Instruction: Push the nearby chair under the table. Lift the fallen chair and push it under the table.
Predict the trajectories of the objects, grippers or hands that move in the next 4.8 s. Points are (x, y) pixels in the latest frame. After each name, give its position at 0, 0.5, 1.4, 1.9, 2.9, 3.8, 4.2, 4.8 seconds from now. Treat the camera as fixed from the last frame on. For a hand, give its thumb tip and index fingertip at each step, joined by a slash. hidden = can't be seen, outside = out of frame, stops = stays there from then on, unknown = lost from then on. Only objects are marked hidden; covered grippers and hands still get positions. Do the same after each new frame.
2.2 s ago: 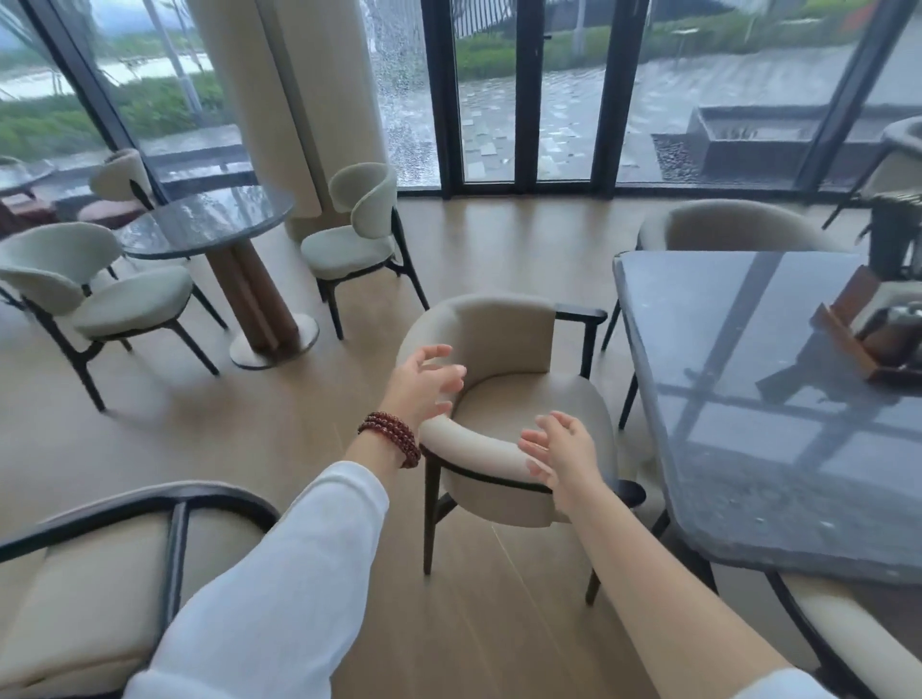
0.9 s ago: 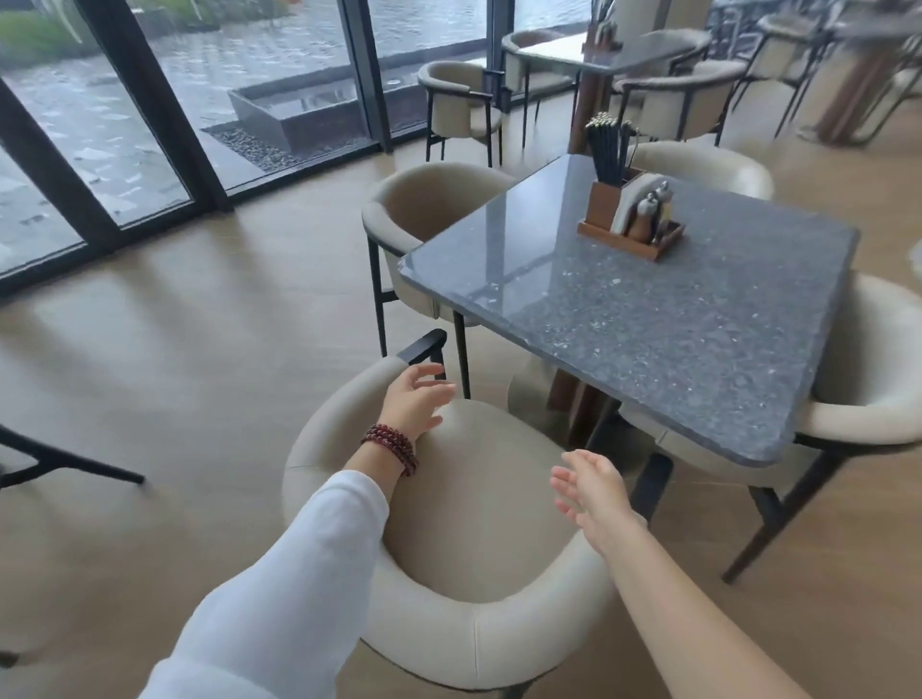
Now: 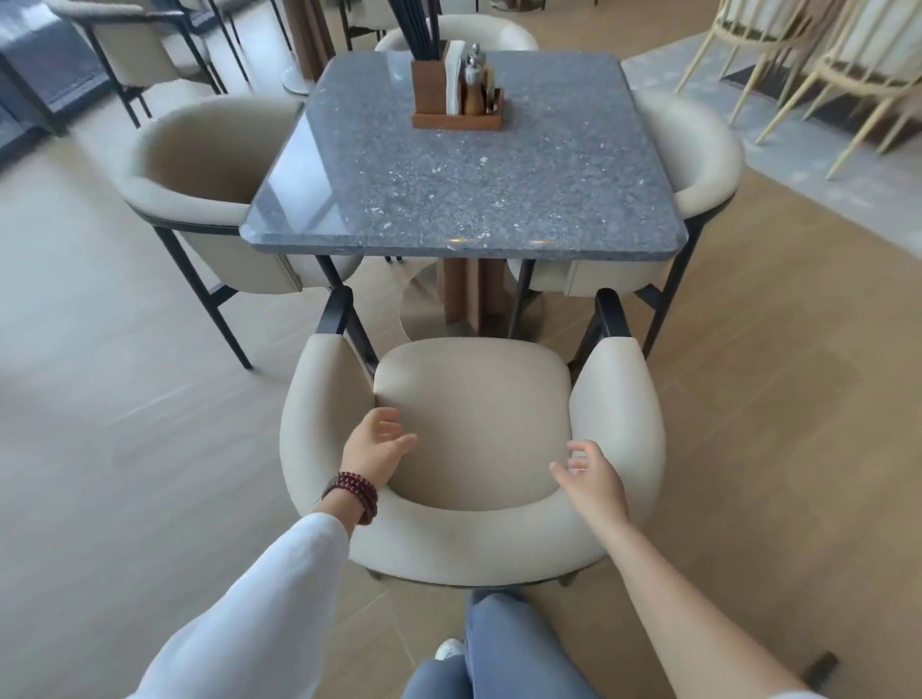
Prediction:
beige armchair with black frame: (473, 447) (474, 438) (448, 373) (446, 348) (447, 347) (422, 308) stops
left hand: (415, 438)/(401, 418) (439, 586)/(450, 514) (425, 471)/(429, 428) (406, 443)/(413, 400) (427, 444)/(432, 396) (488, 316)/(495, 302) (537, 350)/(556, 341) outside
right hand: (547, 466)/(563, 449) (501, 577)/(486, 502) (476, 465)/(470, 426) (449, 444)/(448, 402) (459, 441)/(465, 395) (534, 333)/(539, 316) (576, 404)/(595, 386) outside

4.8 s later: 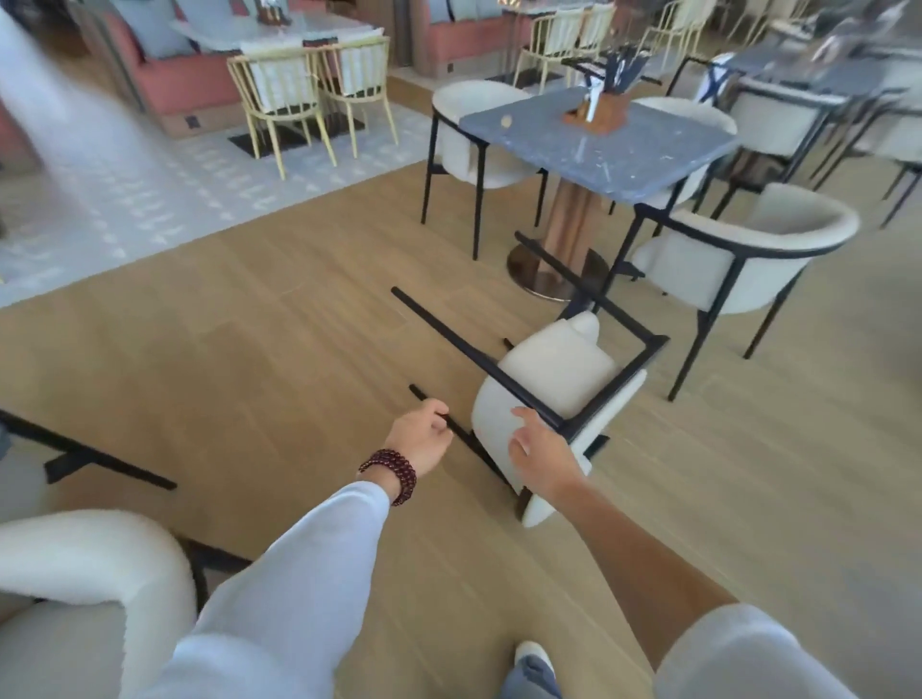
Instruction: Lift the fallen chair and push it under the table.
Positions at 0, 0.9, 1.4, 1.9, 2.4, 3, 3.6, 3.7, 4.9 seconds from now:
beige armchair with black frame: (555, 389) (555, 389) (538, 394) (532, 392) (528, 373) (506, 328) (486, 273) (487, 270) (473, 234)
left hand: (446, 429)/(448, 411) (612, 380)/(605, 371) (614, 428)/(586, 399) (601, 423)/(588, 401) (587, 385)/(577, 363) (537, 260)/(527, 254) (463, 163)/(455, 171) (455, 159)/(446, 167) (414, 128)/(403, 126)
right hand: (515, 438)/(513, 408) (631, 413)/(638, 407) (586, 442)/(602, 445) (535, 452)/(573, 463) (523, 421)/(558, 423) (486, 309)/(515, 307) (433, 214)/(458, 202) (427, 208)/(452, 194) (398, 162)/(421, 128)

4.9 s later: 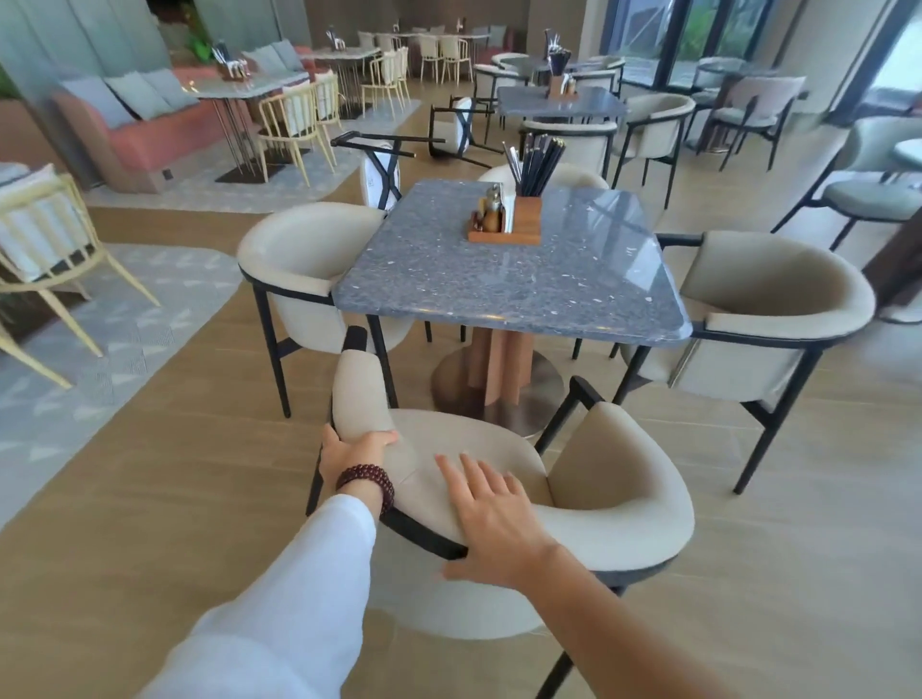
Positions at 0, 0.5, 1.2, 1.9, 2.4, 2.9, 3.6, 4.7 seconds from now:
beige armchair with black frame: (497, 483) (417, 509) (309, 517) (312, 538) (315, 586) (312, 612) (311, 597) (316, 431)
left hand: (395, 436)/(341, 424) (309, 453)/(262, 436) (219, 529)/(180, 533) (219, 541)/(167, 551) (207, 630)/(158, 633) (196, 685)/(172, 677) outside/(291, 635) (272, 490)/(310, 446)
right hand: (440, 562)/(440, 451) (344, 606)/(349, 510) (226, 608)/(226, 526) (291, 641)/(335, 559) outside/(328, 647) outside/(333, 651) outside/(307, 646) (316, 493)/(333, 444)

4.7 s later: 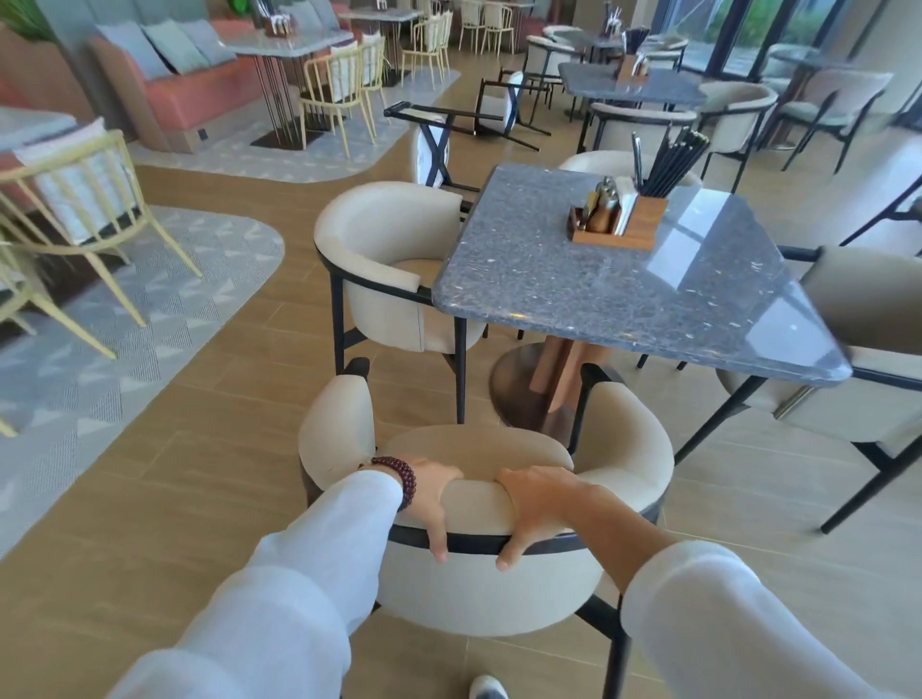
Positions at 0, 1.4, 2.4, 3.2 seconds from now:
beige armchair with black frame: (483, 483) (542, 490) (600, 448) (601, 451)
left hand: (447, 560)/(464, 495) (493, 574)/(510, 524) (575, 525)/(584, 484) (578, 511)/(581, 484)
right hand: (496, 567)/(491, 494) (564, 606)/(563, 529) (637, 545)/(635, 492) (632, 541)/(631, 486)

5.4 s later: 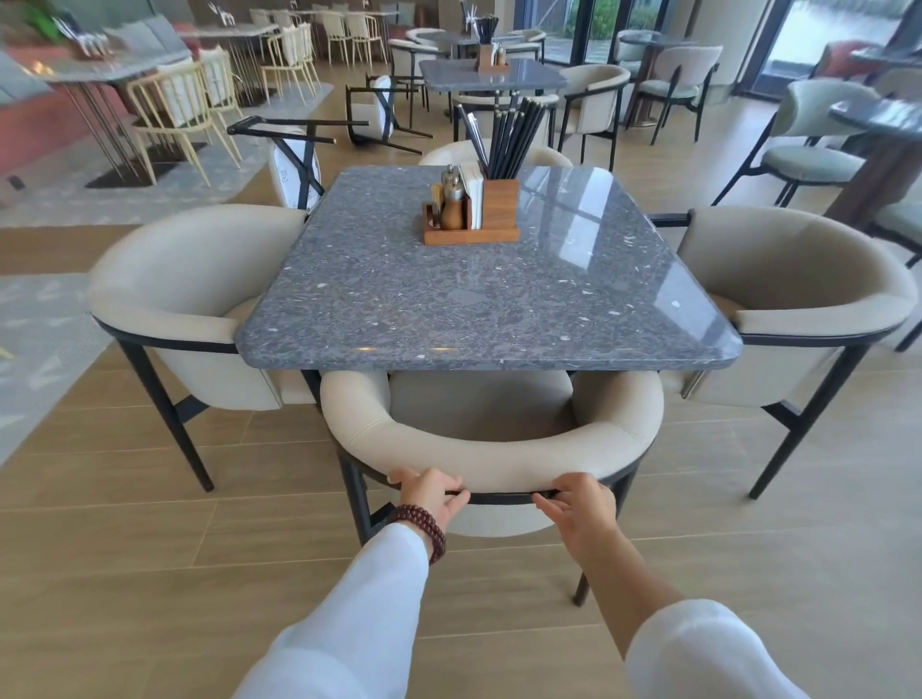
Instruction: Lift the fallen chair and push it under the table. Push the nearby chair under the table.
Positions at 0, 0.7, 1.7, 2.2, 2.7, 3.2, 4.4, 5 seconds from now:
beige armchair with black frame: (490, 440) (306, 340) stops
beige armchair with black frame: (202, 303) (202, 303) (202, 303) (202, 303) (202, 303) (202, 303) (202, 303) (238, 298)
left hand: (461, 491)/(415, 468) (349, 508)/(364, 493) outside outside outside outside (97, 190)/(130, 178) (158, 240)/(170, 235)
right hand: (549, 485)/(548, 481) (547, 519)/(537, 513) outside outside outside (0, 212)/(31, 213) (95, 206)/(125, 198) (104, 275)/(138, 263)

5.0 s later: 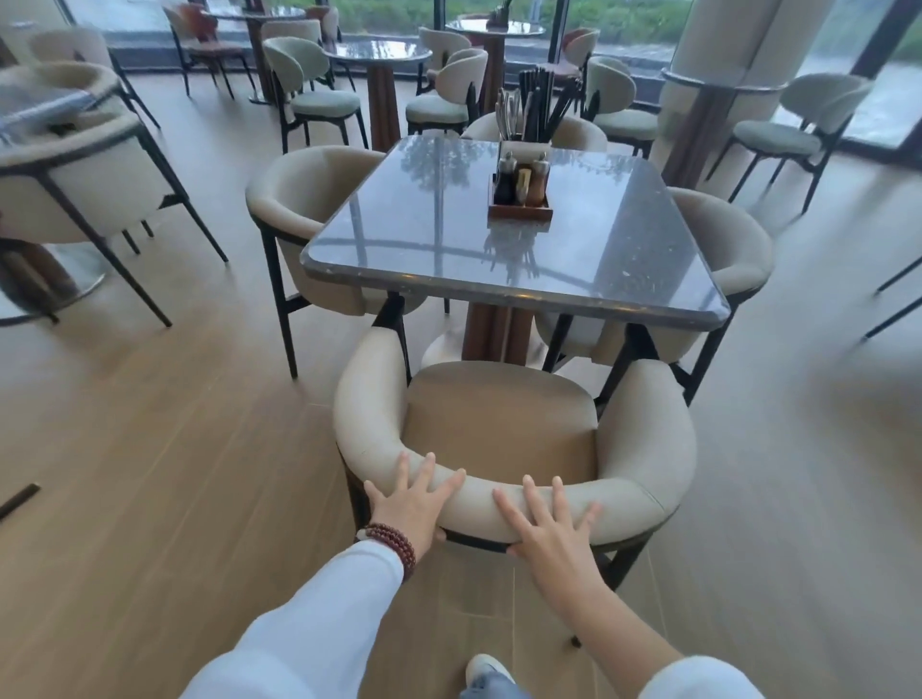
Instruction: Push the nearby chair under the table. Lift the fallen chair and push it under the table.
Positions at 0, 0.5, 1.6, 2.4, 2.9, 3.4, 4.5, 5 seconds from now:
beige armchair with black frame: (507, 440) (499, 412) (494, 407) (494, 407) (494, 407) (494, 407) hidden hidden
left hand: (429, 520)/(459, 467) (420, 466)/(445, 420) (549, 426)/(542, 371) (621, 497)/(583, 423) (187, 677)/(130, 565) outside unknown
right hand: (530, 600)/(512, 526) (490, 482)/(479, 433) (701, 438)/(703, 395) (779, 452)/(759, 400) (429, 502)/(415, 433) outside outside outside

